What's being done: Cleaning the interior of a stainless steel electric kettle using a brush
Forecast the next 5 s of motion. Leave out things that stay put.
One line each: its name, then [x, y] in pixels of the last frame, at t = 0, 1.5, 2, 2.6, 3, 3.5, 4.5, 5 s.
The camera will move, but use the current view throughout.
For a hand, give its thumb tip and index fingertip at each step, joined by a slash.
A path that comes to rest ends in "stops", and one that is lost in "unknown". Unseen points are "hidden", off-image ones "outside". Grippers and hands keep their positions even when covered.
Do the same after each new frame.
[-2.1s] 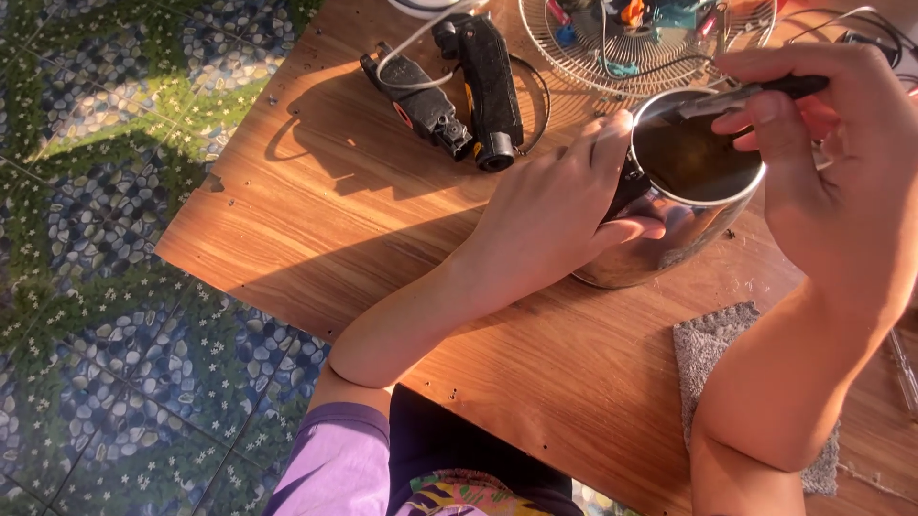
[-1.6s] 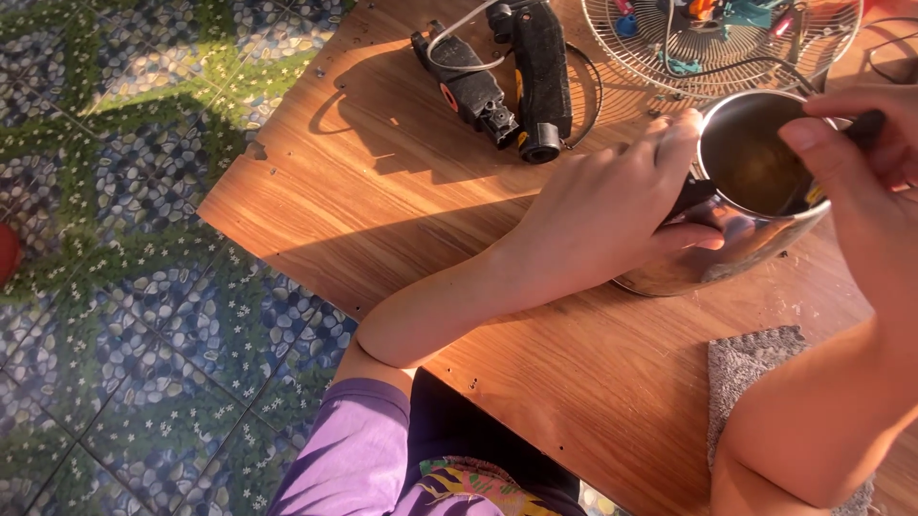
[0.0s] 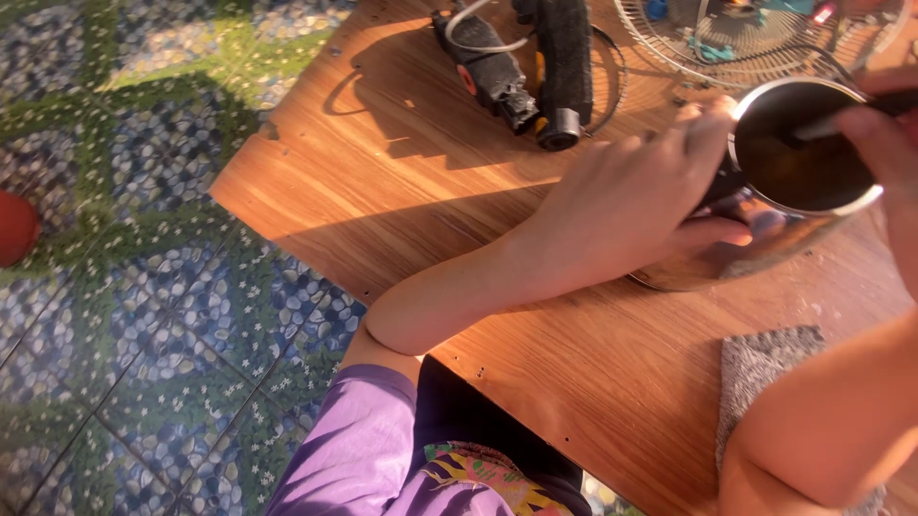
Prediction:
small black-handled brush with metal ferrule: hidden [883, 84] [785, 88] [760, 133] [747, 155] [769, 132] [763, 123] [773, 89]
left hand: [750, 245]/[720, 104] [695, 148]/[730, 65] [711, 204]/[713, 62] [688, 162]/[711, 80] [681, 133]/[712, 71] [694, 154]/[706, 74] [720, 194]/[710, 73] [719, 180]/[714, 74]

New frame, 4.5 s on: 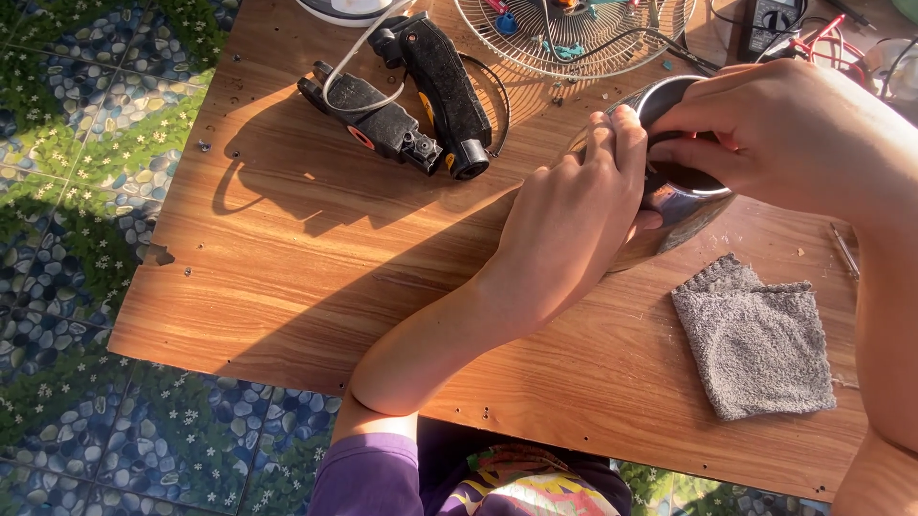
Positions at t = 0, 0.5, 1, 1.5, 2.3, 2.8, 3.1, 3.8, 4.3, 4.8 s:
small black-handled brush with metal ferrule: [666, 139] [665, 112] [708, 99] [717, 132] [699, 128] [696, 120] [709, 118] [701, 130] [697, 119] [714, 118]
left hand: [651, 203]/[616, 113] [650, 195]/[618, 113] [618, 159]/[630, 105] [593, 184]/[636, 104] [615, 171]/[639, 112] [679, 221]/[643, 107] [671, 217]/[645, 109] [677, 216]/[643, 106] [644, 199]/[645, 113] [683, 221]/[644, 126]
right hand: [663, 147]/[656, 144] [662, 114]/[655, 110] [686, 105]/[685, 89] [703, 135]/[697, 136] [675, 119]/[682, 110] [677, 122]/[693, 127] [680, 124]/[694, 124] [691, 127]/[693, 122] [699, 107]/[702, 104] [716, 98]/[725, 112]

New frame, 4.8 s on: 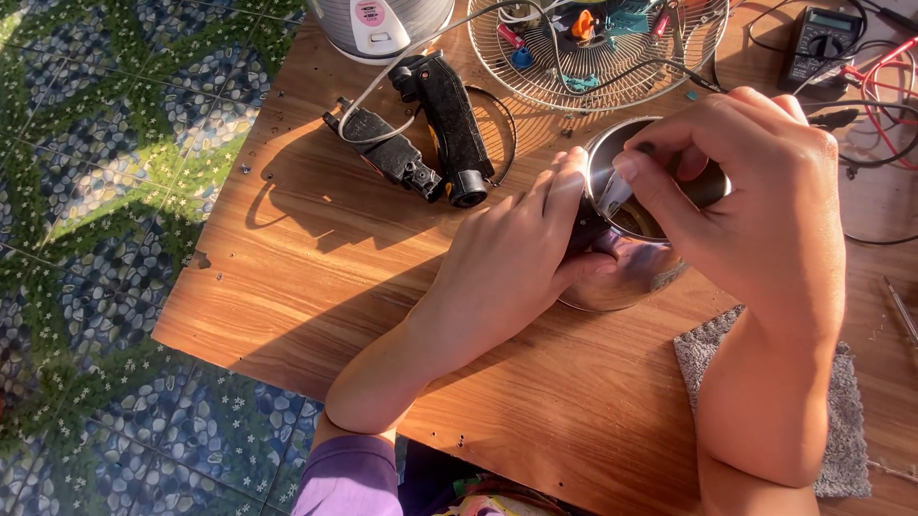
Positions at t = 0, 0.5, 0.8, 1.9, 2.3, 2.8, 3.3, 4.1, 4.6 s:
small black-handled brush with metal ferrule: [628, 169] [623, 185] [664, 207] [698, 201] [710, 134] [636, 171] [682, 153] [632, 167] [638, 174]
left hand: [617, 269]/[575, 172] [617, 270]/[572, 167] [590, 273]/[573, 158] [615, 271]/[574, 156] [619, 268]/[576, 166] [615, 273]/[570, 180] [592, 257]/[573, 155] [557, 216]/[567, 157] [561, 218]/[569, 156]
right hand: [629, 150]/[637, 164] [613, 158]/[622, 171] [653, 176]/[668, 188] [705, 155]/[709, 176] [750, 96]/[758, 101] [621, 143]/[628, 156] [697, 138]/[702, 138] [622, 175]/[611, 168] [609, 174]/[612, 183]

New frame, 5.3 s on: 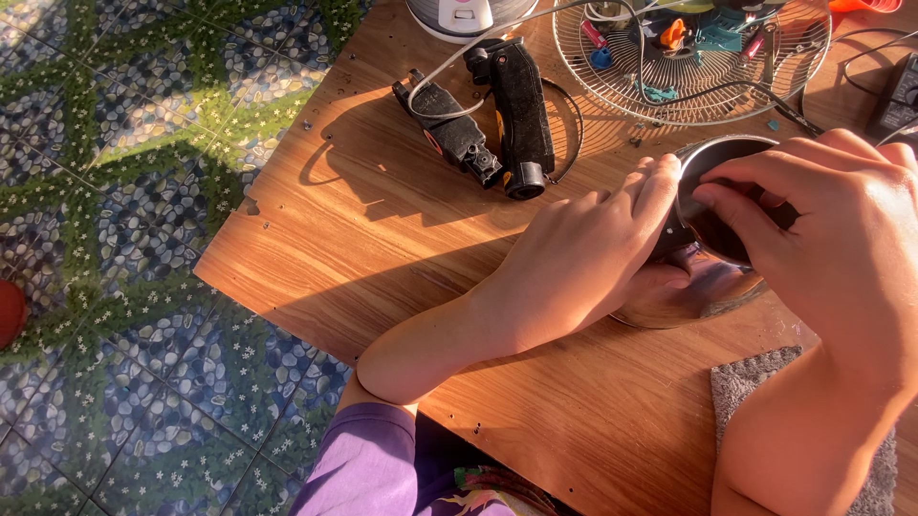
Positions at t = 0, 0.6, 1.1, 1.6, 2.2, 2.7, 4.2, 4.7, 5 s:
small black-handled brush with metal ferrule: [739, 191] [730, 196] [738, 191] [731, 189] [749, 197] [797, 181] [763, 191] [759, 200] [755, 195]
left hand: [635, 224]/[665, 162] [673, 258]/[665, 164] [692, 286]/[664, 164] [671, 265]/[660, 161] [627, 232]/[665, 159] [640, 236]/[666, 158] [619, 229]/[666, 161] [622, 231]/[665, 160] [629, 222]/[662, 160]
right hand: [709, 184]/[704, 191] [696, 192]/[699, 195] [699, 184]/[704, 191] [697, 191]/[697, 190] [708, 201]/[696, 190] [760, 181]/[754, 169] [722, 188]/[716, 181] stops

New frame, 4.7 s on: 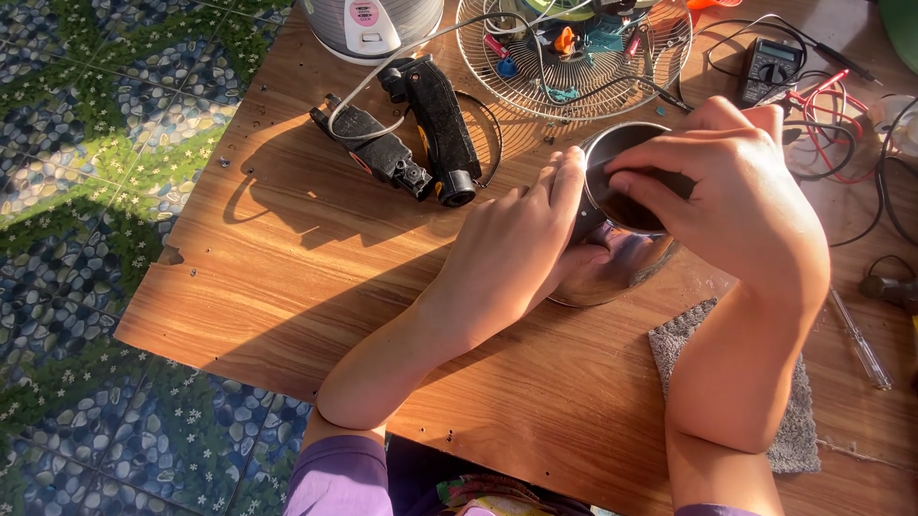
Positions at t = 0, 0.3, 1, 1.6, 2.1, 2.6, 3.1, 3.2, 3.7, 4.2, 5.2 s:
left hand: [547, 220]/[571, 150] [552, 211]/[568, 151] [608, 258]/[570, 153] [604, 256]/[569, 151] [570, 229]/[571, 155] [607, 264]/[570, 153] [568, 218]/[572, 155] [598, 244]/[571, 155] [601, 243]/[570, 157] [596, 244]/[569, 157] [556, 211]/[573, 156]
right hand: [620, 172]/[614, 172] [621, 167]/[615, 166] [619, 164]/[615, 159] [614, 165]/[611, 164] [614, 180]/[607, 182] [614, 195]/[605, 187] [617, 192]/[610, 182] [624, 187]/[616, 184] [624, 165]/[619, 158] stops

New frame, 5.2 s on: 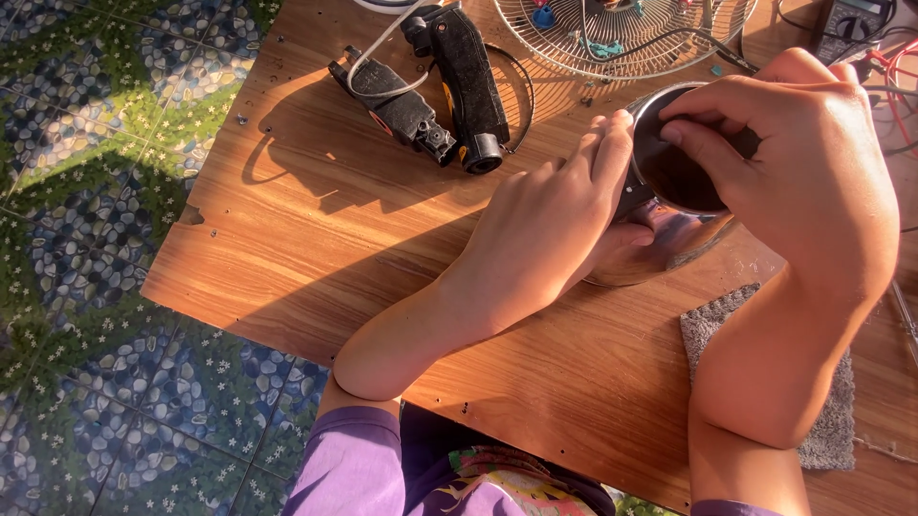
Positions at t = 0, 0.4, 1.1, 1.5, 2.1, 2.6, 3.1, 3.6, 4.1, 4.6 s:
small black-handled brush with metal ferrule: [710, 129] [707, 143] [721, 135] [723, 124] [712, 129] [711, 143] [697, 144] [670, 140] [680, 185] [688, 190]
left hand: [591, 182]/[617, 118] [611, 189]/[616, 118] [582, 186]/[611, 123] [600, 188]/[616, 127] [626, 225]/[618, 126] [653, 247]/[616, 128] [624, 221]/[612, 132] [641, 240]/[589, 146] [643, 249]/[605, 140] [632, 238]/[608, 141]
right hand: [680, 127]/[669, 115] [667, 141]/[656, 132] [685, 130]/[671, 129] [696, 131]/[684, 112] [683, 136]/[669, 117] [668, 146]/[660, 132] [670, 150]/[658, 138] [675, 145]/[660, 131] [640, 172]/[634, 175] [648, 186]/[640, 181]

